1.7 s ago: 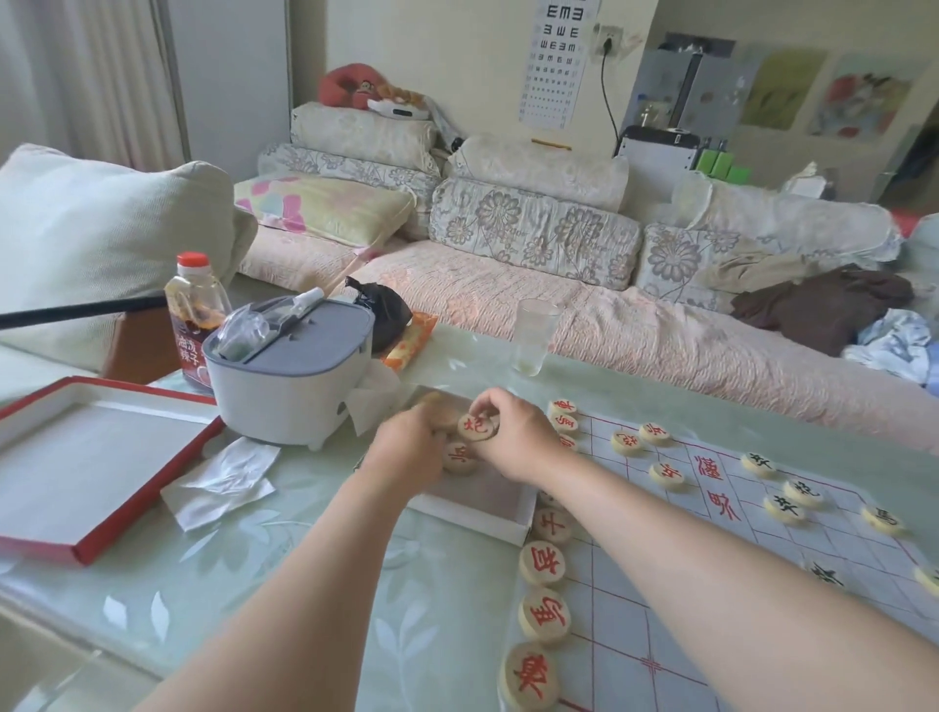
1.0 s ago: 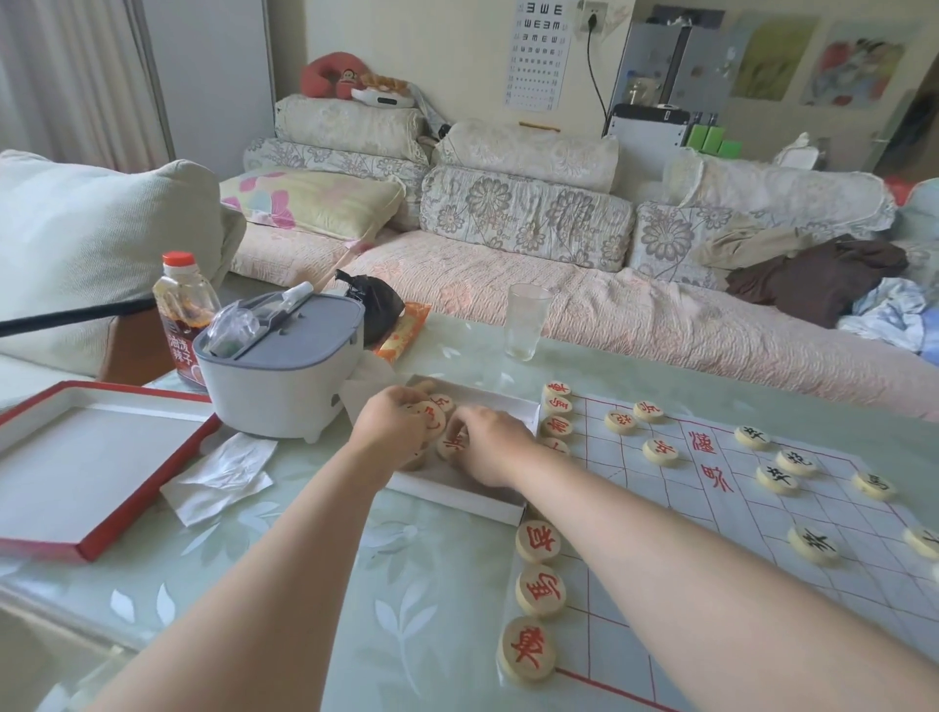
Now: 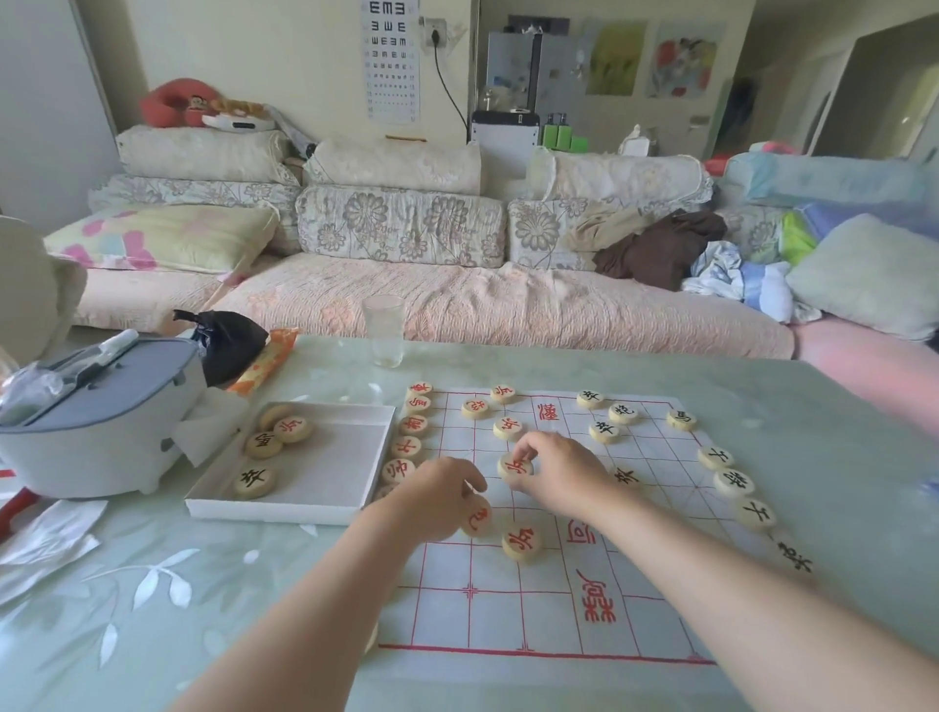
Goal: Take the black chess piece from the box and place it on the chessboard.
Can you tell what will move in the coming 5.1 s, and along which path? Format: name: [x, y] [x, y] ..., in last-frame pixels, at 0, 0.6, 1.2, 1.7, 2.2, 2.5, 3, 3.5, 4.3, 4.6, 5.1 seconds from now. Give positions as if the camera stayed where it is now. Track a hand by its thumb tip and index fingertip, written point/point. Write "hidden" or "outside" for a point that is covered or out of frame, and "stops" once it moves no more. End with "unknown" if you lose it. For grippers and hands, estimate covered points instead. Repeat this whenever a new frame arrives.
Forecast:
red cannon chess piece: [474, 514] [472, 515] [478, 517] [467, 585] stops
red soldier chess piece: [292, 427] [292, 427] [292, 427] [292, 427] [292, 427] [292, 427] [282, 425] [260, 455] [237, 462] [239, 462] [371, 455]
black elephant chess piece: [276, 417] [276, 417] [276, 417] [276, 417] [276, 417] [276, 417] [276, 417] [270, 419] [259, 421] [272, 420] [439, 434]
left hand: [471, 489]/[485, 484] [481, 516]/[478, 494] [462, 496]/[459, 479] [382, 522]/[397, 507] [255, 488]/[263, 479] [213, 478]/[245, 452] [222, 471]/[234, 429] [253, 469]/[256, 453] [233, 476]/[224, 437] [233, 476]/[227, 430] [372, 465]/[375, 424]
right hand: [504, 468]/[514, 460] [494, 488]/[480, 486] [465, 530]/[469, 504] [453, 587]/[463, 571] [348, 484]/[339, 477] [300, 440]/[297, 426] [266, 432]/[278, 421] [254, 474]/[255, 429] [257, 419]/[255, 415] [271, 439]/[274, 419] [430, 457]/[451, 439]

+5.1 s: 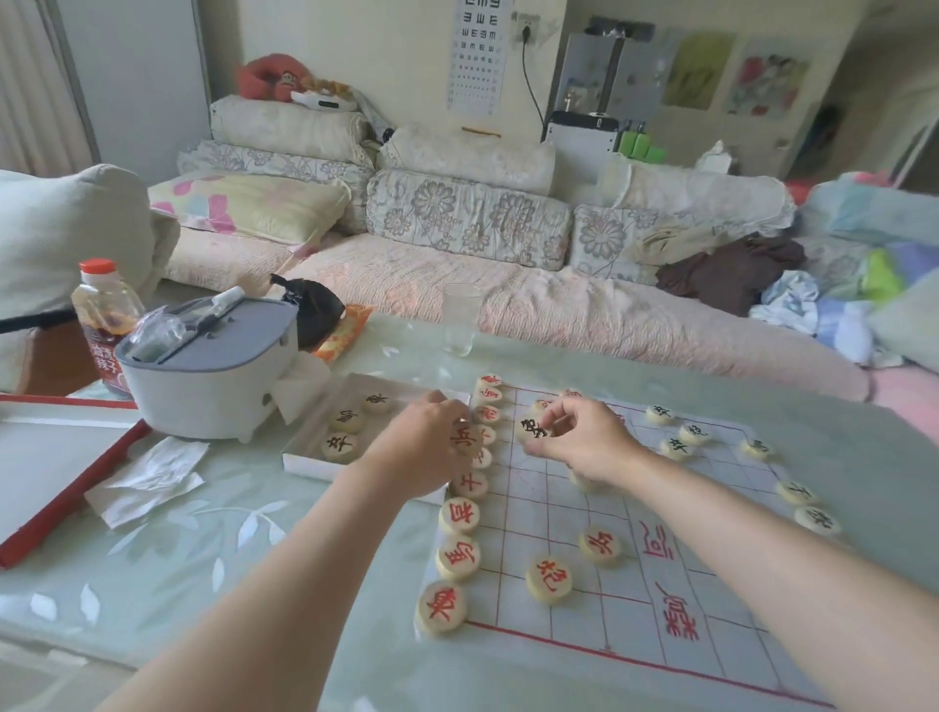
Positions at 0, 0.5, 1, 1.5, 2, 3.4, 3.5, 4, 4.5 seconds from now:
red soldier chess piece: [464, 437] [592, 493] [625, 500] [679, 492] [687, 472] [608, 626] [607, 643] stops
black elephant chess piece: [533, 427] [663, 532] [659, 532] [764, 458] [791, 495] [781, 475] stops
left hand: [469, 447]/[471, 408] [610, 514]/[610, 465] [642, 520]/[646, 479] [699, 509]/[700, 474] [708, 486]/[703, 448] [581, 586]/[595, 553] [576, 590]/[591, 568] [536, 528]/[561, 521] [338, 440]/[360, 432]
right hand: [521, 449]/[542, 433] [663, 549]/[675, 533] [661, 535]/[659, 515] [762, 466]/[775, 458] [772, 467]/[787, 469] [643, 665]/[635, 627] [642, 684]/[628, 638] [557, 558]/[562, 558] [420, 430]/[400, 418]

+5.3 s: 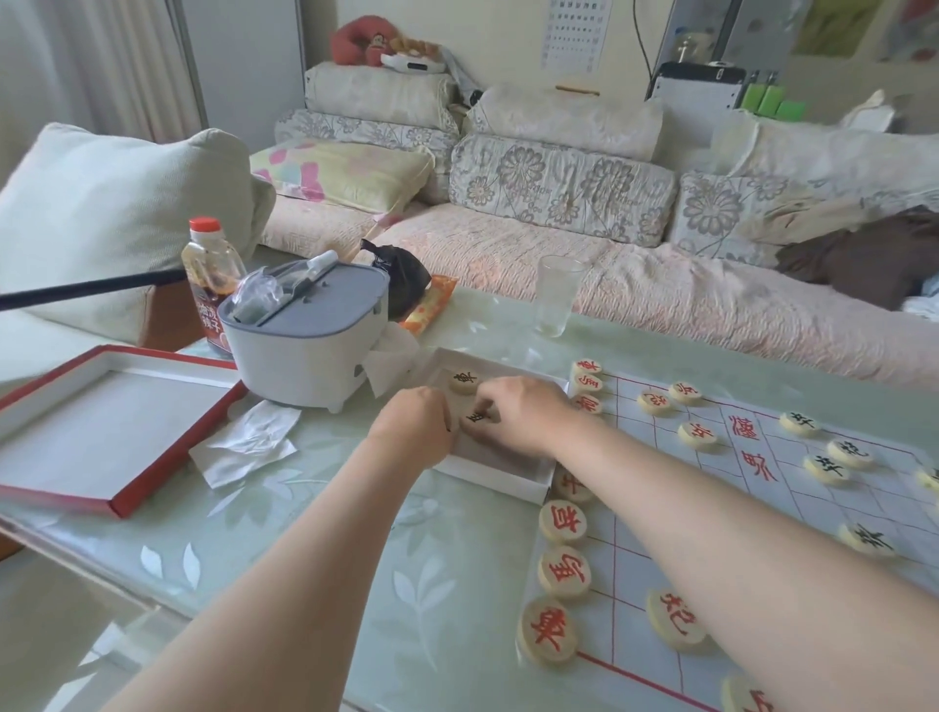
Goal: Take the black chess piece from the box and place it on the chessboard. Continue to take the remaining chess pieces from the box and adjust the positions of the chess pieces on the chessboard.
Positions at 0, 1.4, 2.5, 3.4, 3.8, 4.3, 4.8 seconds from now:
black horse chess piece: [478, 418] outside outside hidden hidden hidden hidden
black soldier chess piece: [448, 426] outside outside outside outside outside outside
left hand: [442, 422]/[445, 426] outside outside outside [923, 647]/outside [780, 515]/[789, 507] [471, 415]/[490, 386]
right hand: [464, 424]/[474, 412] outside outside outside outside [839, 593]/[820, 586] [526, 412]/[508, 395]

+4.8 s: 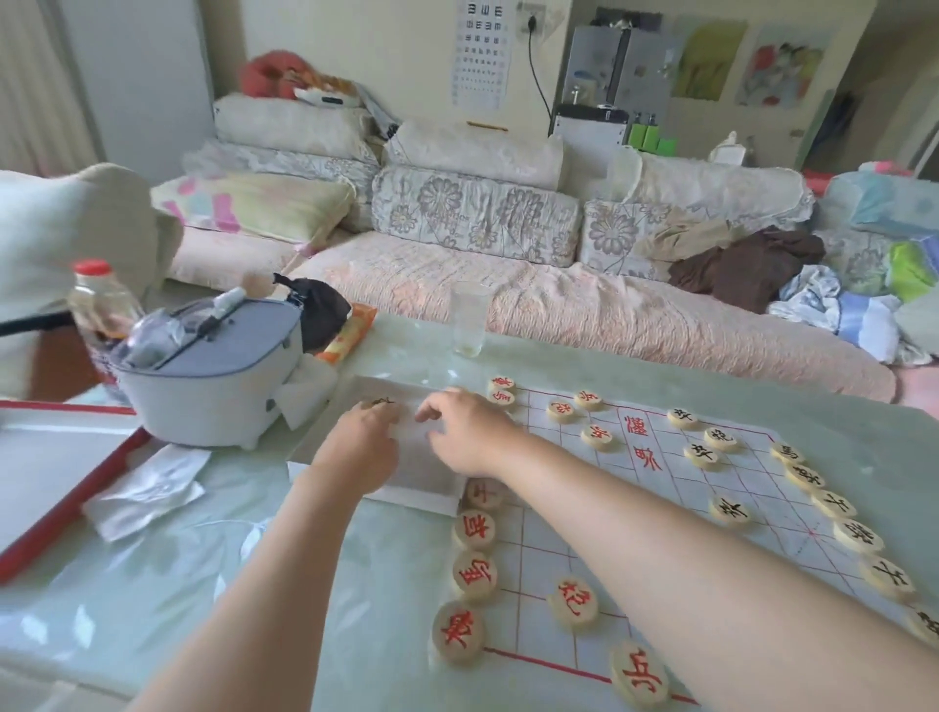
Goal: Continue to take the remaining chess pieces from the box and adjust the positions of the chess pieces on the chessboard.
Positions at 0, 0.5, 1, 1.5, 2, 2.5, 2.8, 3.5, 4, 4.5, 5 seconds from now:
black chariot chess piece: [381, 407] [385, 413] [418, 424] [583, 427] [739, 433] [785, 425] [770, 433] stops
left hand: [383, 437]/[401, 408] [363, 430]/[365, 409] [401, 419]/[407, 417] [581, 418]/[580, 425] [706, 428]/[712, 419] [729, 442]/[736, 439] [738, 438]/[735, 431] [688, 467]/[695, 464] [610, 593]/[607, 557] [596, 622]/[578, 559] [595, 627]/[586, 561]
right hand: [432, 429]/[416, 415] [389, 425]/[379, 403] [407, 438]/[410, 414] [563, 441]/[575, 423] [730, 433]/[735, 427] [778, 422]/[786, 421] [768, 426]/[769, 430] [712, 455]/[701, 456] [658, 567]/[603, 516] [619, 580]/[600, 518] [617, 576]/[599, 524]

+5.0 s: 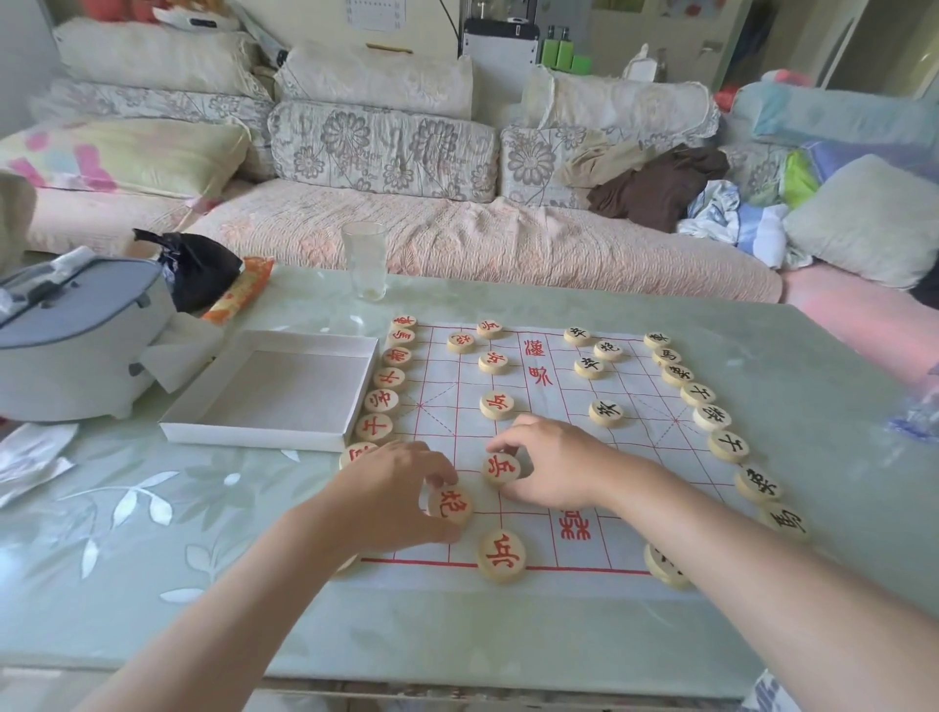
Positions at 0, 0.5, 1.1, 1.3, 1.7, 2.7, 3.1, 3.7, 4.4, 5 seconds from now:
left hand: [466, 525]/[464, 472] [461, 529]/[468, 467] [490, 576]/[491, 538] [487, 581]/[494, 536] [500, 578]/[510, 528] [480, 414]/[482, 389] [479, 415]/[485, 386] [492, 410]/[490, 389] [474, 358]/[482, 339] [480, 366]/[485, 342]
right hand: [494, 481]/[483, 439] [496, 485]/[485, 433] [495, 576]/[490, 534] [495, 583]/[490, 522] [502, 592]/[493, 534] [531, 409]/[497, 367] [490, 412]/[494, 367] [491, 412]/[492, 400] [478, 361]/[499, 347] [490, 365]/[487, 337]

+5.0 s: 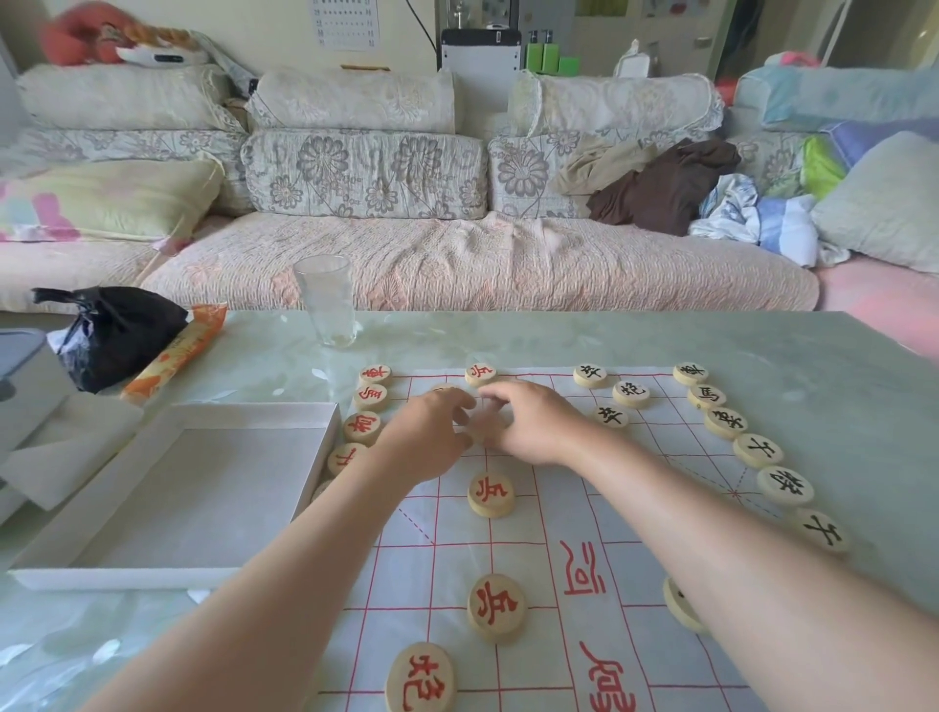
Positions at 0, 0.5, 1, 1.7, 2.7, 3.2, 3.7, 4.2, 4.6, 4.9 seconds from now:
left hand: [468, 432]/[473, 398] [472, 436]/[476, 398] [451, 387]/[449, 353] [453, 393]/[454, 361] [440, 409]/[437, 367] [434, 392]/[430, 359] [310, 554]/[320, 538] outside outside outside
right hand: [480, 432]/[475, 391] [486, 432]/[478, 391] [506, 384]/[494, 354] [470, 384]/[482, 356] [429, 401]/[440, 387] [434, 399]/[433, 374] [314, 590]/[304, 561] outside outside outside

